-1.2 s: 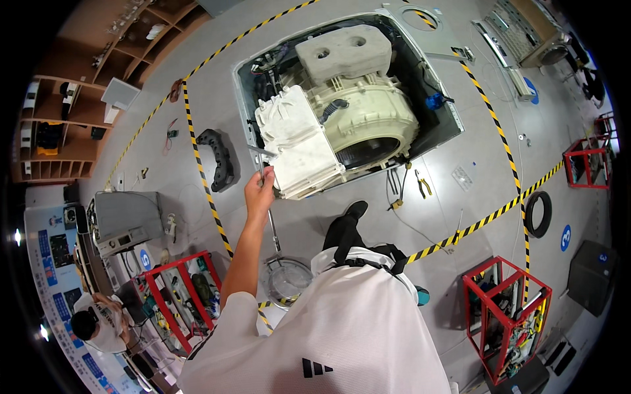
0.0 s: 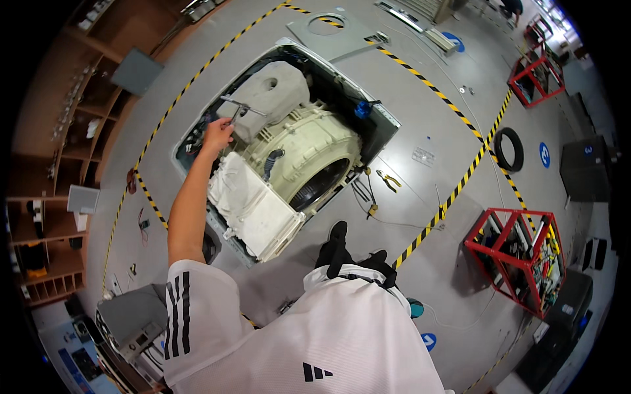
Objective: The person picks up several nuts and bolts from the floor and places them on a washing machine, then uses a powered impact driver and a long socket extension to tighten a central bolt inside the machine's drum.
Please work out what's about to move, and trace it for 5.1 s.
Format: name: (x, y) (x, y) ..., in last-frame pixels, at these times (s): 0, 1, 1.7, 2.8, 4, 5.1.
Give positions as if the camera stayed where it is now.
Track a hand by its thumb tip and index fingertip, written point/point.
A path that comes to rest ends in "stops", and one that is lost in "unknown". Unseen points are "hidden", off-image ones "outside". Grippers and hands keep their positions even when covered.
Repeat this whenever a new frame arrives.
metal T-handle socket wrench: (237, 111) (238, 117) (242, 119) (232, 123) hidden hidden
teal cordless impact driver: (415, 308) (401, 320) (406, 320) (396, 327) (418, 331) (449, 337)
left hand: (233, 126)/(232, 119) (230, 128)/(230, 130) (231, 129)/(231, 128) (221, 138)/(210, 130) (296, 186)/(296, 178) (368, 257)/(362, 259)
right hand: (393, 306)/(394, 309) (384, 325)/(385, 327) (388, 328)/(389, 330) (382, 330)/(382, 333) (414, 327)/(414, 329) (448, 332)/(445, 335)

